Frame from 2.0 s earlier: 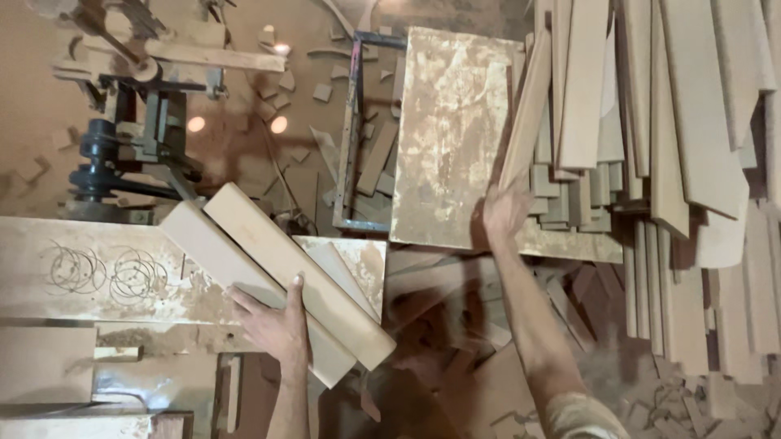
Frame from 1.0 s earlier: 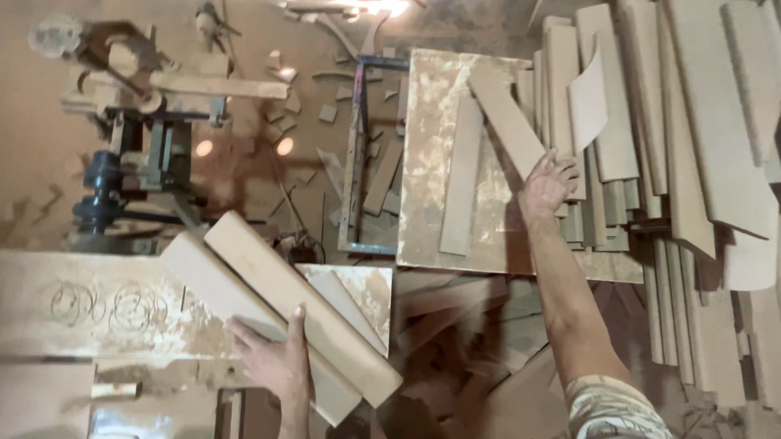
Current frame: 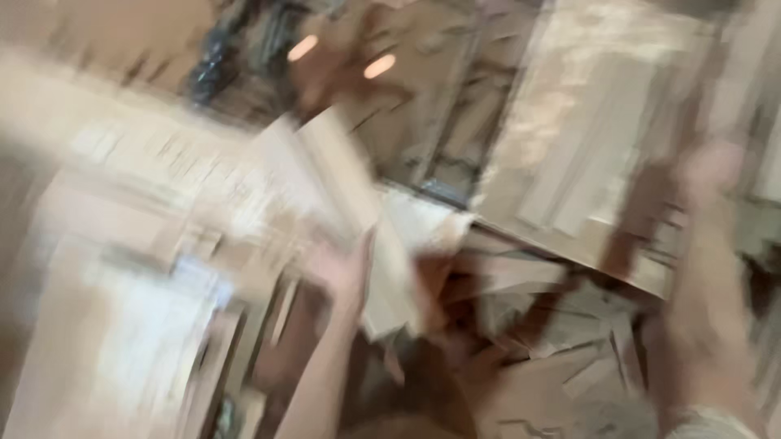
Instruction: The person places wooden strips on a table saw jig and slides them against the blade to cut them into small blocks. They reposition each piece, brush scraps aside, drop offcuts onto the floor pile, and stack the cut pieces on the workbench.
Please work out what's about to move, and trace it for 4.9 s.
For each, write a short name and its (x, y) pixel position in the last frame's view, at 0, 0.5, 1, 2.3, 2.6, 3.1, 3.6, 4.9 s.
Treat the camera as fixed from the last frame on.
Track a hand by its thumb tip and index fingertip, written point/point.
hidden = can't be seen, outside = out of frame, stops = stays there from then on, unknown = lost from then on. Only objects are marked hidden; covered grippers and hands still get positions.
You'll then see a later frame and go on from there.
long pale wooden plank: (320, 219) (328, 221) (307, 232) (277, 216) (263, 220) (282, 215) (265, 205) (224, 227)
long tan wooden plank: (366, 217) (375, 206) (335, 193) (325, 198) (302, 181) (293, 191) (284, 202) (278, 200)
curved pointed wooden piece: (738, 79) (458, 206) (358, 195) (378, 217) (329, 218) (366, 214) (348, 247) (220, 313)
left hand: (373, 231)/(306, 215) (367, 225)/(304, 209) (353, 251)/(309, 246) (332, 265)/(297, 252) (305, 274)/(274, 260) (318, 274)/(291, 258) (316, 280)/(288, 263) (192, 334)/(197, 317)
right hand: (686, 134)/(723, 124) (458, 252)/(461, 231) (363, 239)/(372, 218) (373, 258)/(383, 241) (339, 257)/(354, 239) (375, 258)/(388, 242) (363, 286)/(360, 270) (249, 341)/(259, 335)

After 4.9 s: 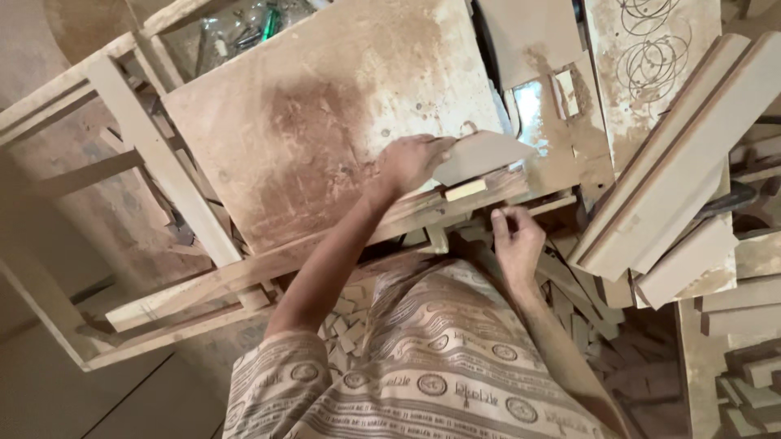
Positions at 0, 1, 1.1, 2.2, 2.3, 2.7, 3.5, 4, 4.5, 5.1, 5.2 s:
curved pointed wooden piece: (476, 159) (490, 130) (491, 130) (446, 62) (453, 81) (478, 142) (487, 143) (477, 127) (459, 62) (470, 128) (468, 119)
sliding saw jig with long wooden fence: (336, 116) (329, 95) (331, 95) (301, 21) (307, 37) (334, 103) (331, 105) (323, 90) (305, 27) (332, 96) (330, 98)
left hand: (448, 155)/(451, 140) (461, 143)/(464, 109) (460, 142)/(462, 111) (414, 62)/(430, 49) (429, 76)/(438, 68) (445, 163)/(463, 125) (436, 157)/(466, 125) (435, 137)/(459, 106) (428, 81)/(449, 42) (422, 138)/(442, 121) (432, 145)/(440, 134)
right hand: (493, 211)/(499, 212) (469, 190)/(462, 215) (469, 190)/(461, 215) (447, 116)/(443, 144) (452, 131)/(452, 157) (473, 199)/(469, 221) (472, 203)/(467, 223) (464, 178)/(461, 201) (451, 115)/(454, 136) (478, 179)/(475, 198) (478, 178)/(475, 198)

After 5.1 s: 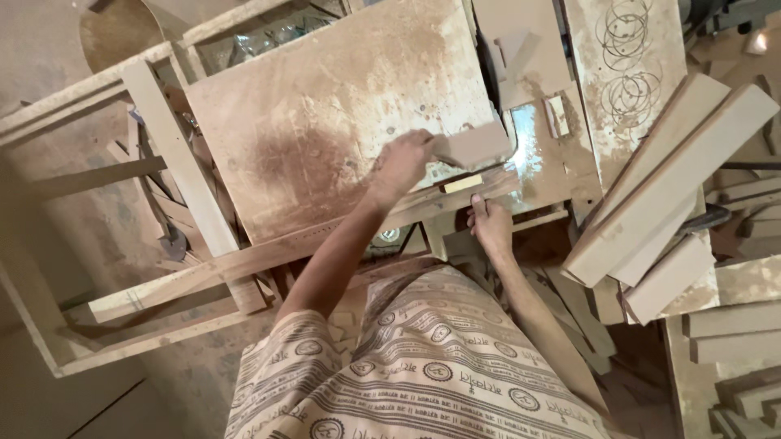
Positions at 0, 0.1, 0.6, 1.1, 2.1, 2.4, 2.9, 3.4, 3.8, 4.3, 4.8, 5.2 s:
curved pointed wooden piece: (469, 146) (467, 139) (482, 149) (518, 138) (514, 121) (507, 96) (483, 86) (502, 146) (505, 144) (552, 78) outside (628, 53)
sliding saw jig with long wooden fence: (344, 112) (343, 114) (344, 113) (342, 114) (339, 96) (333, 81) (324, 72) (345, 129) (351, 131) stops
left hand: (425, 153)/(443, 139) (434, 160)/(441, 152) (458, 171)/(454, 155) (493, 158)/(488, 149) (478, 143)/(483, 135) (474, 118)/(478, 110) (471, 100)/(472, 96) (489, 156)/(491, 152) (492, 161)/(496, 151) (364, 181)/(360, 170) (343, 199)/(335, 184) (340, 202)/(337, 196)
right hand: (475, 195)/(470, 214) (475, 194)/(471, 214) (474, 194)/(478, 214) (472, 192)/(470, 215) (468, 175)/(464, 198) (461, 150)/(458, 174) (458, 129)/(453, 155) (519, 164)/(532, 162) (509, 147)/(518, 139) (571, 70)/(586, 54) outside (651, 57)/(666, 49)

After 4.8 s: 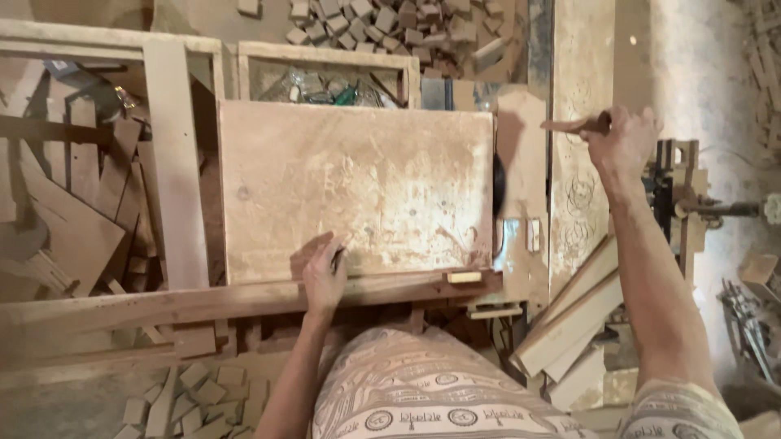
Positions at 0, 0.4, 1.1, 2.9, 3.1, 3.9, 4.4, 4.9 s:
curved pointed wooden piece: (577, 126) (594, 216) hidden hidden hidden hidden hidden hidden
short wooden board: (576, 378) (576, 378) (576, 378) hidden hidden (438, 245) (436, 268) (443, 261)
sliding saw jig with long wooden fence: (358, 193) (358, 193) (358, 193) (358, 193) (358, 193) (358, 193) (367, 191) (373, 189)
left hand: (342, 253)/(340, 237) (341, 256)/(341, 249) (396, 272)/(397, 260) (449, 272)/(449, 251) (461, 287)/(456, 264) (424, 246)/(435, 238) (430, 271)/(436, 247) (437, 266)/(447, 244)
right hand: (584, 133)/(603, 127) (609, 224)/(616, 222) (524, 320)/(574, 340) (505, 266)/(515, 256) (505, 304)/(513, 291) (461, 321)/(459, 319) (444, 304)/(431, 317) (443, 295)/(431, 312)

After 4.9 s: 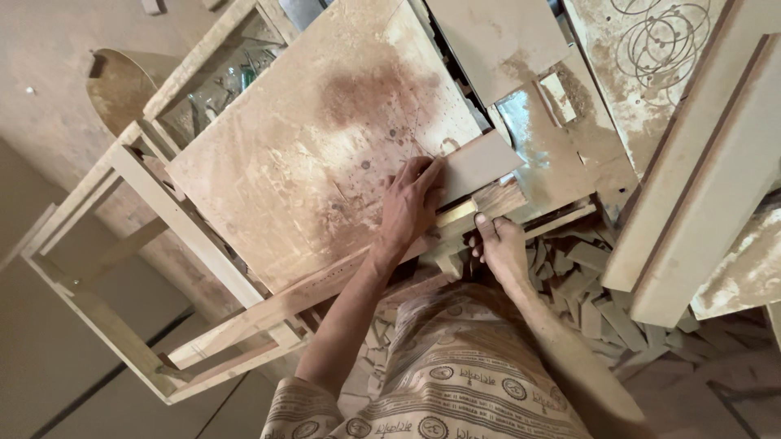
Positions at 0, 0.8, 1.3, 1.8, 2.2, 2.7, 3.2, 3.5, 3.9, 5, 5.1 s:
short wooden board: (470, 168) (456, 137) (420, 83) (466, 151) (512, 122) (512, 122) (467, 143) (473, 141) (506, 125) (495, 106) (493, 104)
sliding saw jig with long wooden fence: (327, 146) (312, 118) (277, 76) (314, 149) (315, 148) (315, 145) (313, 140) (314, 141) (315, 141) (303, 128) (301, 129)
left hand: (443, 191)/(442, 159) (428, 163)/(428, 131) (394, 102)/(400, 70) (422, 185)/(430, 154) (470, 158)/(474, 127) (475, 160)/(470, 128) (419, 179)/(435, 161) (442, 174)/(430, 143) (471, 160)/(457, 132) (458, 139)/(444, 113) (456, 136)/(441, 109)
right hand: (478, 215)/(475, 237) (463, 186)/(464, 213) (436, 126)/(444, 151) (484, 197)/(485, 217) (482, 196)/(490, 220) (481, 196)/(487, 216) (482, 196)/(482, 218) (482, 198)/(483, 219) (478, 200)/(484, 224) (464, 177)/(479, 197) (464, 177)/(474, 200)

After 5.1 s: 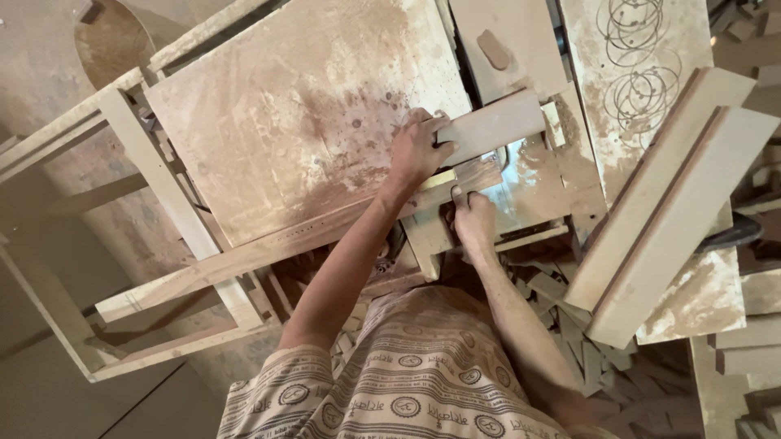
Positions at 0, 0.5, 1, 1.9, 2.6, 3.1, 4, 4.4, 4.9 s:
short wooden board: (488, 128) (448, 89) (480, 162) (552, 70) (503, 157) (497, 167) (486, 168) (484, 166) (486, 159)
sliding saw jig with long wooden fence: (311, 112) (293, 64) (322, 131) (317, 144) (317, 144) (317, 144) (317, 144) (317, 144) (323, 120)
left hand: (455, 147)/(445, 121) (442, 96)/(436, 74) (473, 172)/(471, 152) (455, 224)/(443, 193) (446, 171)/(448, 154) (475, 167)/(481, 141) (486, 180)/(478, 152) (482, 178)/(476, 149) (477, 168)/(474, 142)
right hand: (454, 187)/(459, 211) (442, 139)/(442, 164) (497, 206)/(498, 221) (577, 68)/(591, 57) (535, 162)/(521, 141) (515, 172)/(522, 150) (516, 178)/(520, 163) (514, 182)/(518, 168) (462, 207)/(464, 228)

